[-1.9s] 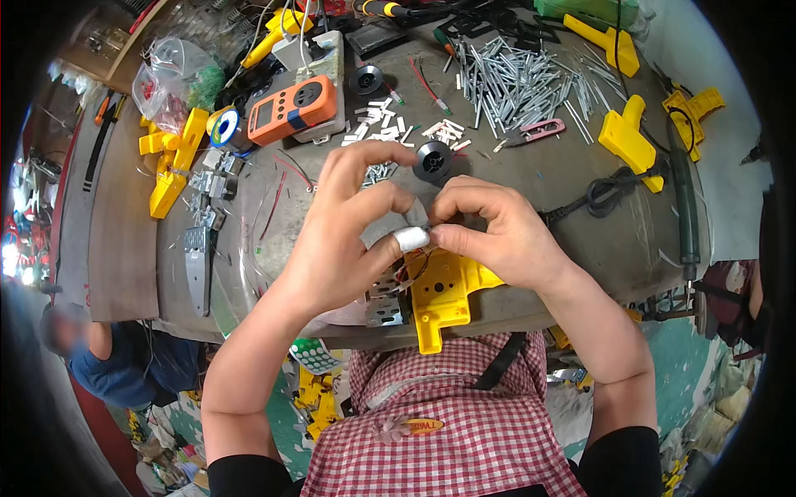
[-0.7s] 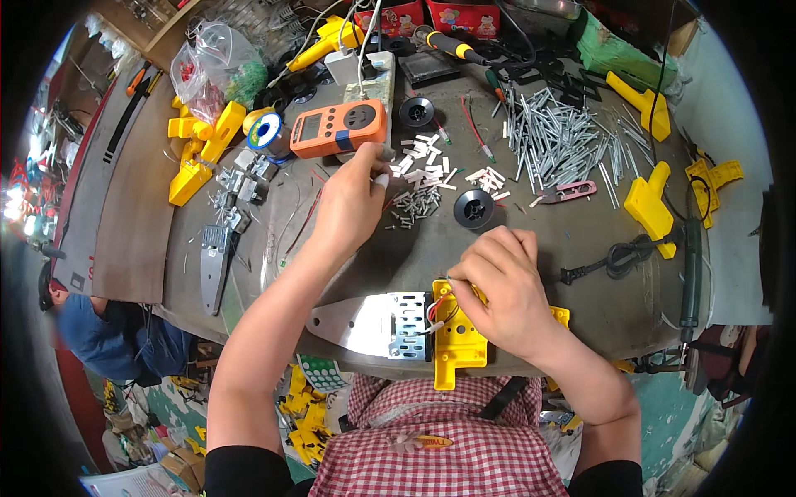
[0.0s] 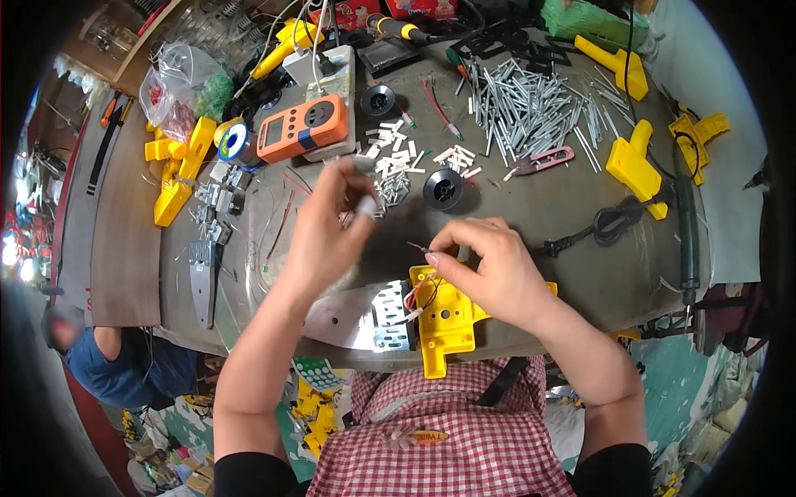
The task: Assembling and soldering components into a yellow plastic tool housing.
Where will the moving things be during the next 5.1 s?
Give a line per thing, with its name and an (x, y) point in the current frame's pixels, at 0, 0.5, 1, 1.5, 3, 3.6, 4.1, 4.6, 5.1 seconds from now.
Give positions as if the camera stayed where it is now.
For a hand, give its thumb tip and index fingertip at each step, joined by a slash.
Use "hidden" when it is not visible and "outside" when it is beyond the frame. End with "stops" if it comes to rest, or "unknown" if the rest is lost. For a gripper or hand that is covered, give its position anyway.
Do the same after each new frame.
small white insulating sleeve: (371, 199) (397, 247) (409, 259) (439, 254) hidden hidden hidden hidden hidden
thin applicator stick: hidden hidden hidden hidden (371, 406) (470, 373) (509, 313) (455, 324) (443, 310)
left hand: (366, 214)/(365, 170) (389, 258)/(373, 197) (410, 266)/(401, 211) (407, 258)/(420, 220) (335, 421)/(337, 402) (386, 400)/(403, 373) (409, 350)/(353, 271) (409, 351)/(344, 272) (417, 348)/(373, 265)
right hand: (433, 264)/(443, 257) (431, 266)/(439, 257) (432, 271)/(441, 262) (453, 270)/(462, 263) (444, 457)/(417, 390) (515, 374)/(491, 365) (559, 325)/(546, 311) (514, 342)/(501, 324) (480, 327)/(470, 312)

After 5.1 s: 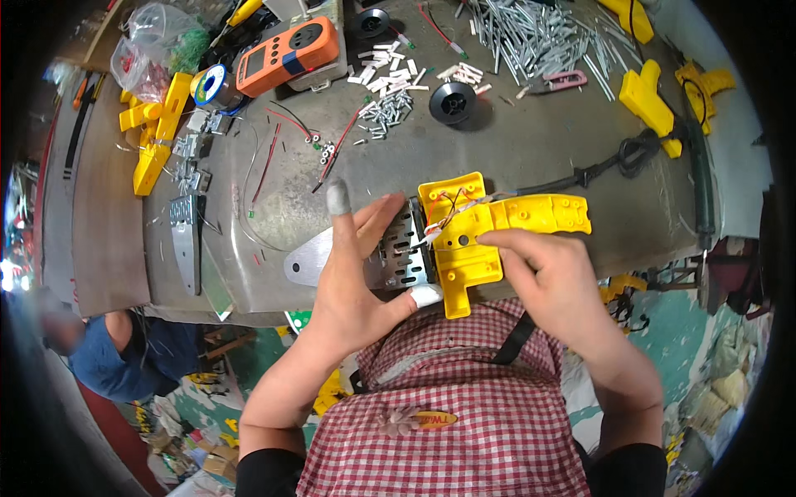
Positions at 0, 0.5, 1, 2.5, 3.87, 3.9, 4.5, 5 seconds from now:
yellow tool housing with metal blade and wires: (460, 239) (456, 235) (458, 235) (445, 226) stops
small silver metal switch: hidden hidden (477, 354) (495, 319) (480, 258) (472, 264) (452, 271) (452, 271)
thin applicator stick: (458, 241) (503, 261) hidden (478, 300) (271, 258) (269, 255) hidden hidden
strand of solder wire: (241, 199) (241, 199) (241, 199) (241, 199) hidden hidden (221, 140) (350, 113)
left hand: (431, 288)/(376, 190) (424, 239)/(407, 177) (424, 238)/(412, 177) (435, 341)/(454, 302) (253, 257)/(256, 237) (247, 254)/(251, 236) (138, 163)/(133, 130) (287, 166)/(289, 116)
right hand: (501, 259)/(489, 242) (496, 276)/(496, 242) (457, 338)/(453, 299) (488, 340)/(503, 283) (481, 283)/(474, 228) (475, 280)/(468, 223) (273, 177)/(282, 175) (382, 92)/(390, 94)

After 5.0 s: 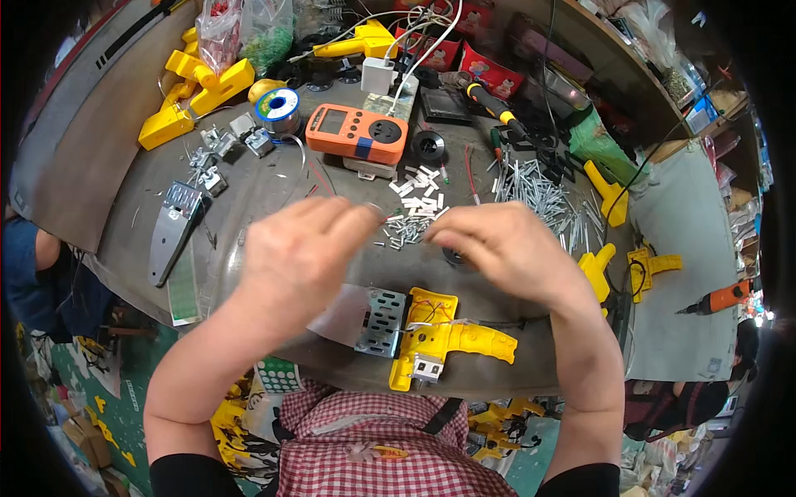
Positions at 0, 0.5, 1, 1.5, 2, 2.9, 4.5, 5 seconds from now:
strand of solder wire: (400, 225) (418, 280) (411, 308) (412, 304) (415, 305) (384, 312) (439, 303) (440, 301)
black and yellow soldering iron: (489, 103) (490, 101) (538, 174) (497, 221) (500, 217) (458, 223) hidden (548, 231)
left hand: (342, 244)/(372, 212) (388, 281)/(405, 252) (384, 297)/(370, 274) (375, 295)/(371, 274) (381, 302)/(373, 280) (354, 314)/(343, 290) (416, 302)/(412, 283) (413, 300)/(409, 282)
right hand: (441, 232)/(440, 232) (484, 116)/(479, 128) (578, 133)/(560, 132) (516, 156)/(505, 176) (515, 153)/(506, 176) (477, 155)/(462, 174) unknown

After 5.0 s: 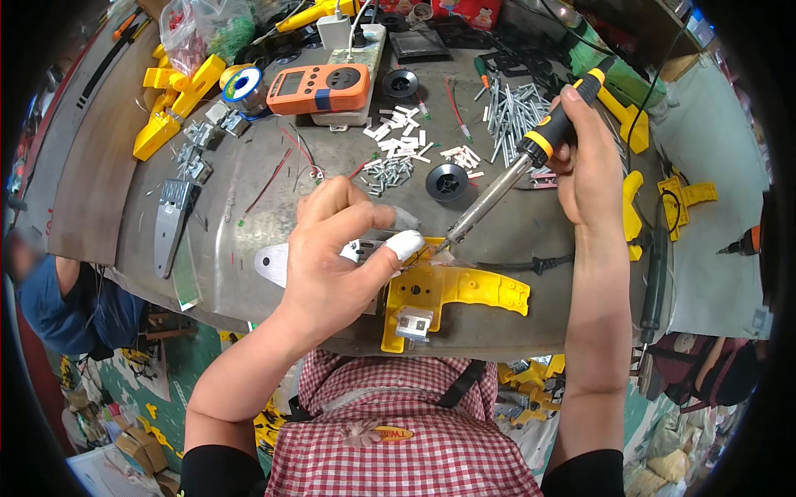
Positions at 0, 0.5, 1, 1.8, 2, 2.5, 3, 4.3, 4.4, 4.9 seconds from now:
strand of solder wire: (425, 247) (405, 256) (417, 310) (301, 185) stops
black and yellow soldering iron: (539, 145) (558, 167) (529, 238) (526, 240) (527, 244) (526, 243) (529, 244) (541, 262) (538, 254) (553, 251)
left hand: (389, 249)/(379, 229) (366, 268)/(376, 248) (380, 315)/(377, 302) (343, 279)/(353, 252) (374, 278)/(395, 267) (395, 300)/(403, 283) (392, 300)/(398, 281) (401, 307)/(408, 288) stops
right hand: (569, 90)/(556, 107) (590, 117)/(572, 130) (581, 183)/(556, 197) (573, 192)/(555, 203) (575, 198)/(556, 210) (576, 201)/(557, 212) (579, 202)/(560, 208) (591, 243)/(575, 218) (589, 233)/(574, 214) (596, 217)/(578, 213)

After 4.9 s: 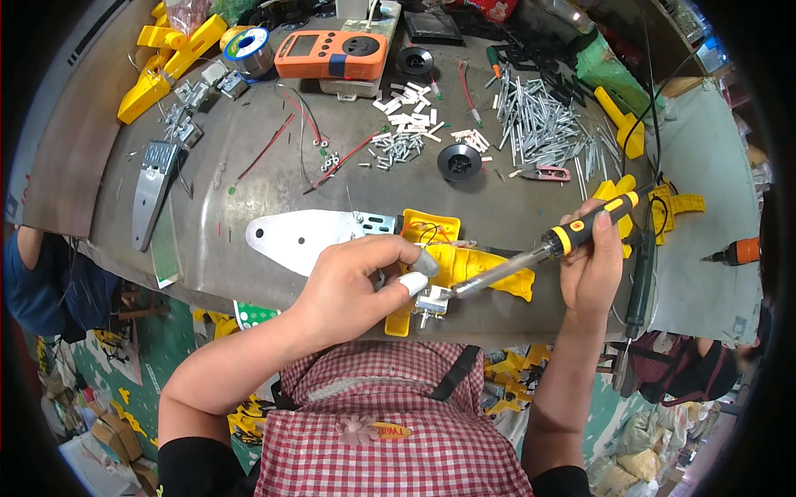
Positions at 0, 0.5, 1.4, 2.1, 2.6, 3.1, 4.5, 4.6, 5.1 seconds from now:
strand of solder wire: (302, 149) (302, 149) (302, 149) (302, 149) (302, 149) (302, 149) (390, 276) (391, 277) (396, 284)
black and yellow soldering iron: (558, 241) (548, 237) (544, 240) (543, 239) (543, 237) hidden (537, 231) stops
left hand: (404, 286)/(414, 268) (404, 291)/(411, 272) (402, 296)/(406, 280) (401, 296)/(406, 280) (399, 293)/(409, 270) (388, 293)/(397, 267) (370, 279)/(373, 264) (370, 280)/(373, 265) (371, 286)/(376, 267)
right hand: (603, 212)/(585, 207) (588, 210)/(569, 210) (584, 207)/(564, 209) stops

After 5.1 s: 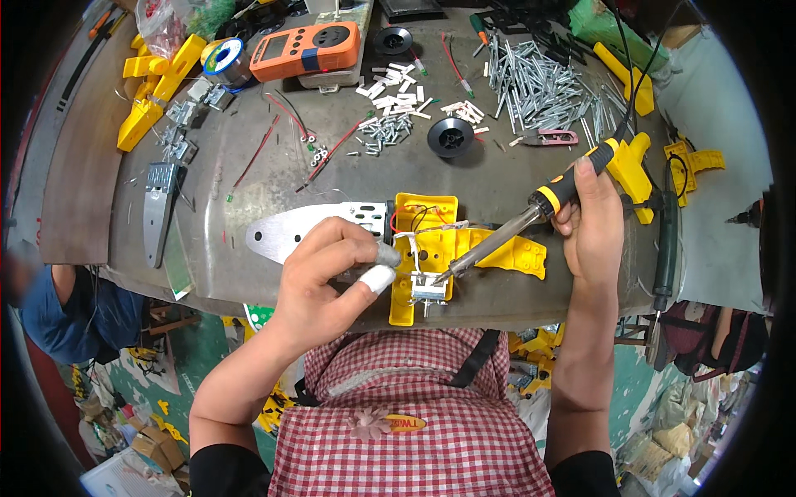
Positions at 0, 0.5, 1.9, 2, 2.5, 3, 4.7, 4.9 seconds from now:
strand of solder wire: (403, 271) (285, 161) stops
black and yellow soldering iron: (546, 200) (543, 202) (547, 203) (549, 203) (549, 201) (599, 117) hidden hidden
left hand: (372, 276)/(375, 256) (423, 239)/(444, 209) (424, 266)/(430, 240) (425, 267)/(430, 243) (427, 268)/(434, 243) (432, 272)/(440, 242) (423, 279)/(440, 244) (420, 280)/(437, 245)
right hand: (586, 159)/(567, 177) (582, 161)/(566, 180) (587, 164)/(564, 170) (588, 164)/(566, 171) (594, 161)/(573, 178) (651, 108)/(628, 108) (456, 212)/(447, 207) (450, 209)/(447, 204)

